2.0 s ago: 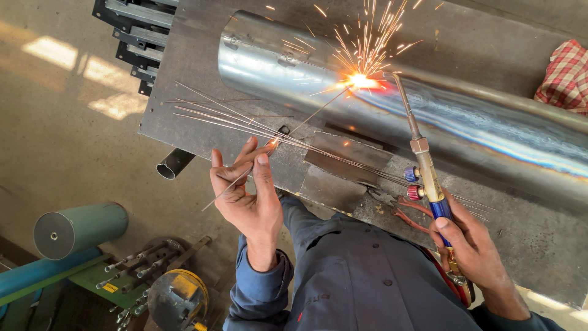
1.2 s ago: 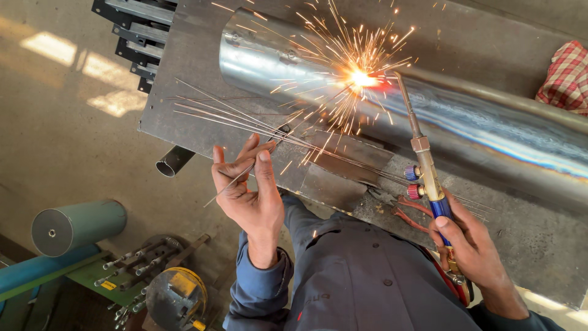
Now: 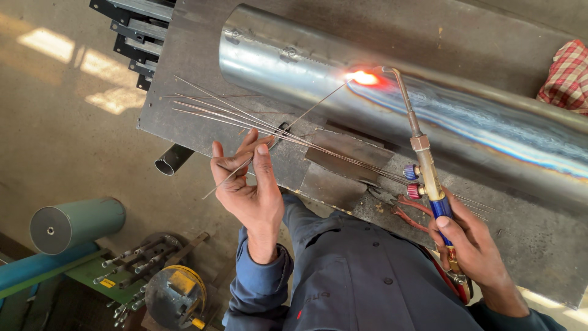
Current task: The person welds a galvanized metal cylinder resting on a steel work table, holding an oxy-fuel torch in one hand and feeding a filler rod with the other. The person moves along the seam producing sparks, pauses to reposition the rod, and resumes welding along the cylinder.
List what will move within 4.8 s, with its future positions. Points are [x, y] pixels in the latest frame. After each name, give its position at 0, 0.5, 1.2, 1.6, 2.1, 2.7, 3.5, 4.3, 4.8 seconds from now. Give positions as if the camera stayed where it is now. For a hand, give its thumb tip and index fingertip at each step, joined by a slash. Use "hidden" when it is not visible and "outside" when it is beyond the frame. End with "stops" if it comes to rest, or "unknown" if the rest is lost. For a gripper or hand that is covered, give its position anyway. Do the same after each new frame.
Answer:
brass oxy-fuel torch with blue handle: [428, 173] [430, 174] [430, 173] [429, 173] [427, 170] [429, 171] [403, 175] [371, 195] [392, 187]
thin metal filler rod: [276, 141] [277, 141] [280, 140] [281, 138] [279, 135] [279, 130] [271, 127] [266, 137] [266, 137]
left hand: [264, 145]/[267, 148] [260, 152]/[258, 158] [266, 147]/[267, 152] [265, 144]/[264, 151] [266, 142]/[270, 144] [262, 140]/[259, 145] [258, 150]/[246, 124] [262, 245]/[275, 253] [291, 250]/[301, 256]
right hand: [440, 219]/[433, 186] [442, 221]/[435, 188] [442, 219]/[435, 186] [441, 218]/[434, 186] [439, 214]/[432, 183] [442, 217]/[431, 186] [409, 222]/[406, 191] [351, 235]/[364, 215] [381, 234]/[384, 211]

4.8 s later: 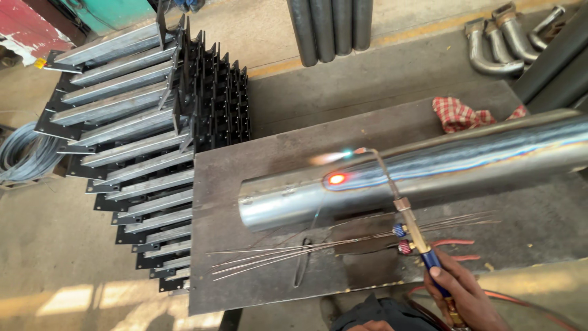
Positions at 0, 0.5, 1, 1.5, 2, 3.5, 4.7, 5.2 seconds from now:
brass oxy-fuel torch with blue handle: [413, 230] [419, 223] [408, 238] [409, 239] [408, 239] [406, 238] stops
thin metal filler rod: [311, 237] [311, 237] [308, 244] [307, 217] [286, 223] stops
left hand: outside [400, 330]/outside [317, 273]/[297, 246] [307, 244]/[310, 233] [277, 248]/[270, 252] [274, 253]/[265, 263] [274, 250]/[266, 254] [274, 250]/[266, 252]
right hand: [435, 271]/[423, 253] [449, 261]/[432, 242] [425, 279]/[419, 248] [430, 279]/[424, 244] [432, 283]/[425, 248] [430, 280]/[422, 244] [425, 279]/[417, 243] [422, 278]/[415, 242]

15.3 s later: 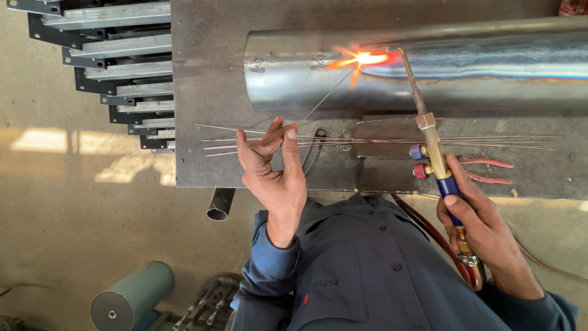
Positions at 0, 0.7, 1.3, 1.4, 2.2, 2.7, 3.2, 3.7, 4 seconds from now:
brass oxy-fuel torch with blue handle: [435, 152] [435, 152] [435, 151] [435, 151] [439, 158] [456, 164] [480, 148] [478, 142] [456, 147]
thin metal filler rod: [314, 108] [314, 108] [312, 106] [312, 106] [299, 122] [306, 111] [306, 106] stops
left hand: [292, 133]/[283, 139] [293, 130]/[284, 140] [291, 129]/[282, 139] [291, 129]/[283, 139] [291, 132]/[282, 135] [286, 132]/[276, 131] [330, 145]/[293, 132] [316, 168]/[318, 179] [290, 170]/[297, 188]
right hand: [450, 200]/[449, 159] [450, 199]/[450, 157] [449, 199]/[450, 158] [449, 199]/[449, 157] [451, 209]/[454, 163] [456, 218]/[466, 168] [487, 199]/[473, 165] [481, 192]/[473, 153] [444, 195]/[449, 160]

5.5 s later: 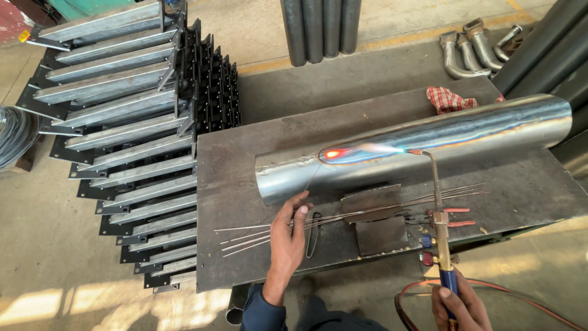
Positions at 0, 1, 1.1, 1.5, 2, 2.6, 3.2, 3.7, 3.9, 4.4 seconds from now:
brass oxy-fuel torch with blue handle: [443, 246] [398, 237] [390, 235] [374, 224] stops
thin metal filler rod: [306, 188] [285, 202] [290, 198] [283, 194] [287, 184] [288, 180] stops
left hand: [303, 207]/[305, 192] [280, 202]/[274, 205] [280, 202]/[274, 207] [270, 199]/[264, 202] [264, 195]/[255, 199] [261, 193]/[252, 197] [261, 191]/[248, 196] stops
right hand: [443, 291]/[439, 263] [394, 283]/[393, 274] [389, 278]/[388, 261] [376, 267]/[386, 232] [372, 271]/[380, 238] [373, 268]/[382, 236] stops

